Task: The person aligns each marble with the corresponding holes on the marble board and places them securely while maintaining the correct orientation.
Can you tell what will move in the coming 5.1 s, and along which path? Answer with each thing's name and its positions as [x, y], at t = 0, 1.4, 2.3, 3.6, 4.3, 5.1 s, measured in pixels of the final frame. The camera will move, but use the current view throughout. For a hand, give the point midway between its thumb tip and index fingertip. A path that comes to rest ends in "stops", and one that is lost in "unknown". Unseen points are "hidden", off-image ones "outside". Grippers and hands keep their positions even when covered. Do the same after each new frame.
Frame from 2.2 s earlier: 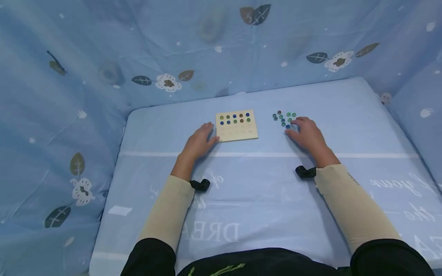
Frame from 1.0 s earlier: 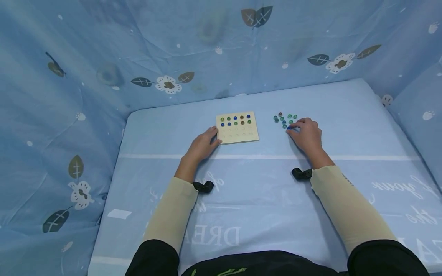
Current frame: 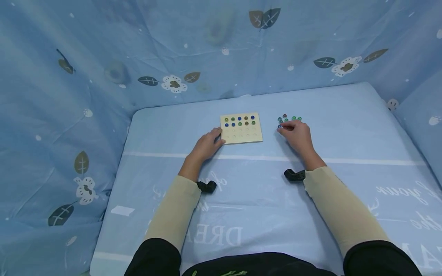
dark blue glass marble: [280, 127] [234, 129] [227, 131] stops
right hand: [278, 127] [232, 129] [225, 131] [224, 131] [225, 131] [236, 126]

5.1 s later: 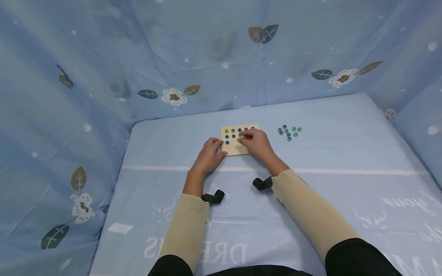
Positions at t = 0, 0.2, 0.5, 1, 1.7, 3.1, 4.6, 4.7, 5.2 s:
green glass marble: [289, 139] [289, 139] [289, 139] [289, 139] [289, 139] [288, 139] [289, 138] [289, 138] [272, 137]
right hand: [237, 137] [251, 132] [274, 128] [291, 129] [289, 137] [288, 138] [289, 136] [288, 135] [272, 136]

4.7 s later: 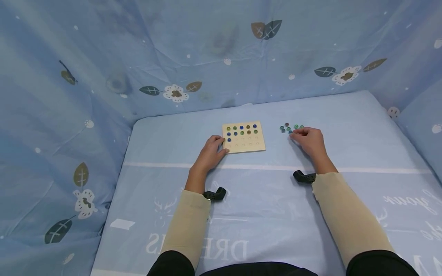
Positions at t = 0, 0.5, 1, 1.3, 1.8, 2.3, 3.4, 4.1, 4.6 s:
green glass marble: [291, 136] [275, 135] [261, 136] [251, 136] [241, 138] [232, 142] [230, 146] stops
right hand: [291, 133] [274, 134] [260, 135] [250, 136] [239, 138] [230, 143] [227, 146] [227, 146] [231, 143]

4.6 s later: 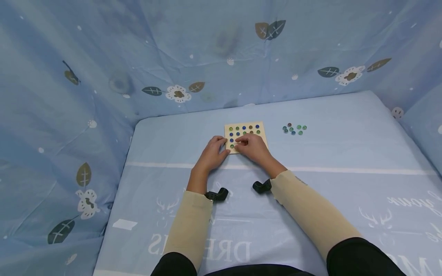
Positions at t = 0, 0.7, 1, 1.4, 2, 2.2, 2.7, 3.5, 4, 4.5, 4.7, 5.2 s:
teal glass marble: [294, 133] [294, 133] [294, 133] [294, 133] [294, 133] [294, 133] [293, 133] [292, 133] [291, 134] [291, 134] [285, 135] [261, 134]
right hand: [233, 143] [261, 131] [276, 128] [291, 128] [292, 132] [292, 132] [291, 133] [290, 134] [290, 134] [290, 133] [285, 133] [260, 133]

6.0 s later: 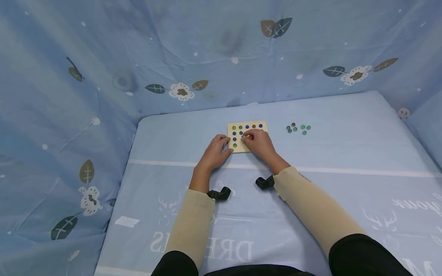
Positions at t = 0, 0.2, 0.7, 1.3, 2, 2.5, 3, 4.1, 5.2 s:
right hand: [240, 137] [240, 138] [239, 139] [239, 139] [239, 139] [240, 138] [247, 134] [304, 129] [304, 131]

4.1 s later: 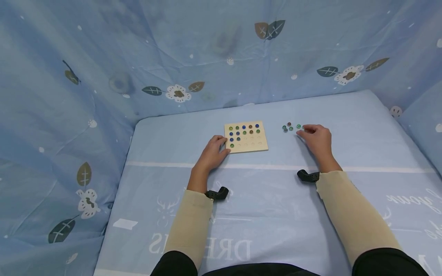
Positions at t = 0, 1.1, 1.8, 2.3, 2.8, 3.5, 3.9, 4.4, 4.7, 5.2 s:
light green glass marble: [300, 131] [300, 131] [300, 131] [301, 131] [300, 131] [300, 131] [294, 130] [283, 132] [276, 133] [263, 135]
right hand: [299, 129] [299, 130] [299, 130] [299, 131] [299, 131] [299, 130] [294, 129] [281, 132] [275, 133] [262, 134]

